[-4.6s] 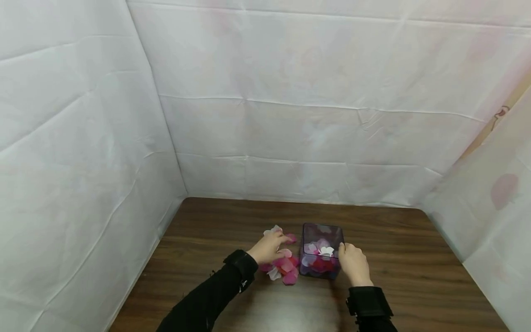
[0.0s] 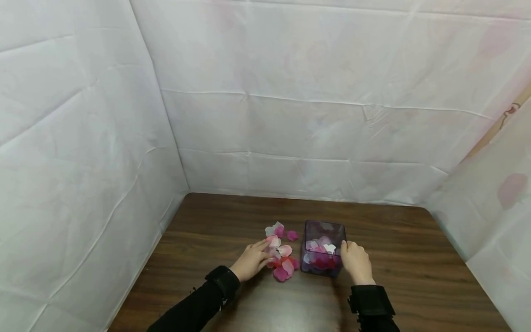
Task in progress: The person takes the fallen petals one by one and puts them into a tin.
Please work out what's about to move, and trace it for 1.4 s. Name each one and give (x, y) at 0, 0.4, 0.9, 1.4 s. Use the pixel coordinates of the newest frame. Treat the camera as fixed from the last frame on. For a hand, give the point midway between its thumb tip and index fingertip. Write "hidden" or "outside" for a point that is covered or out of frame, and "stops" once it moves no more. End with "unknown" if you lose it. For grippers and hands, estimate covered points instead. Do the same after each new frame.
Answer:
white petal: hidden (275, 244) (316, 225) (322, 240)

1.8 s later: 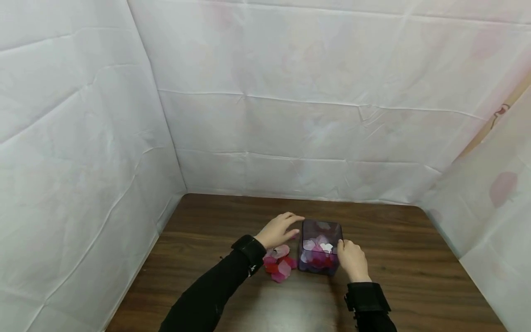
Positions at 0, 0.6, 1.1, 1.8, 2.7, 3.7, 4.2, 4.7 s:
magenta petal: hidden (260, 263) (257, 260) (312, 231) (315, 243) stops
deep pink petal: (270, 261) (270, 261) (270, 261) (270, 261) (270, 261) (265, 252) (278, 232) (313, 229)

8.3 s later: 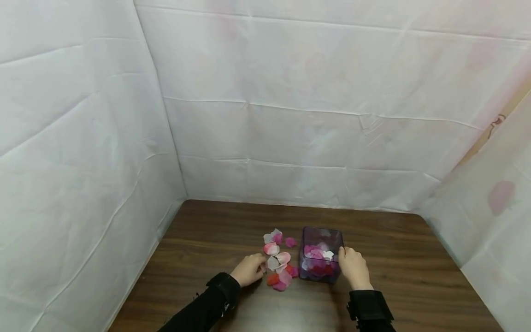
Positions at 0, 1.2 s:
pinkish white petal: (265, 267) (315, 249)

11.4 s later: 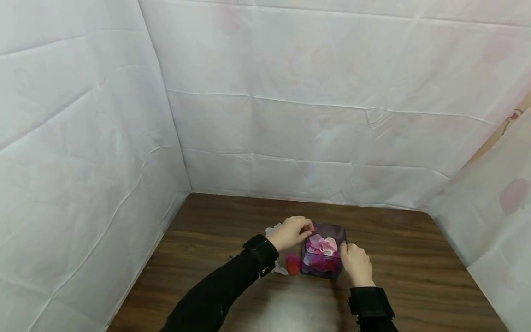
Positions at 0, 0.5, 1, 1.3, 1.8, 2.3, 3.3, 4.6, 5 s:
red petal: (309, 230) (318, 243) stops
white petal: (273, 266) (273, 266) (273, 266) (275, 268) (296, 231) (324, 246) hidden hidden hidden
left hand: (312, 235) (322, 233) (278, 254) (271, 270) (293, 237) (323, 250) (271, 265) (316, 228) unknown

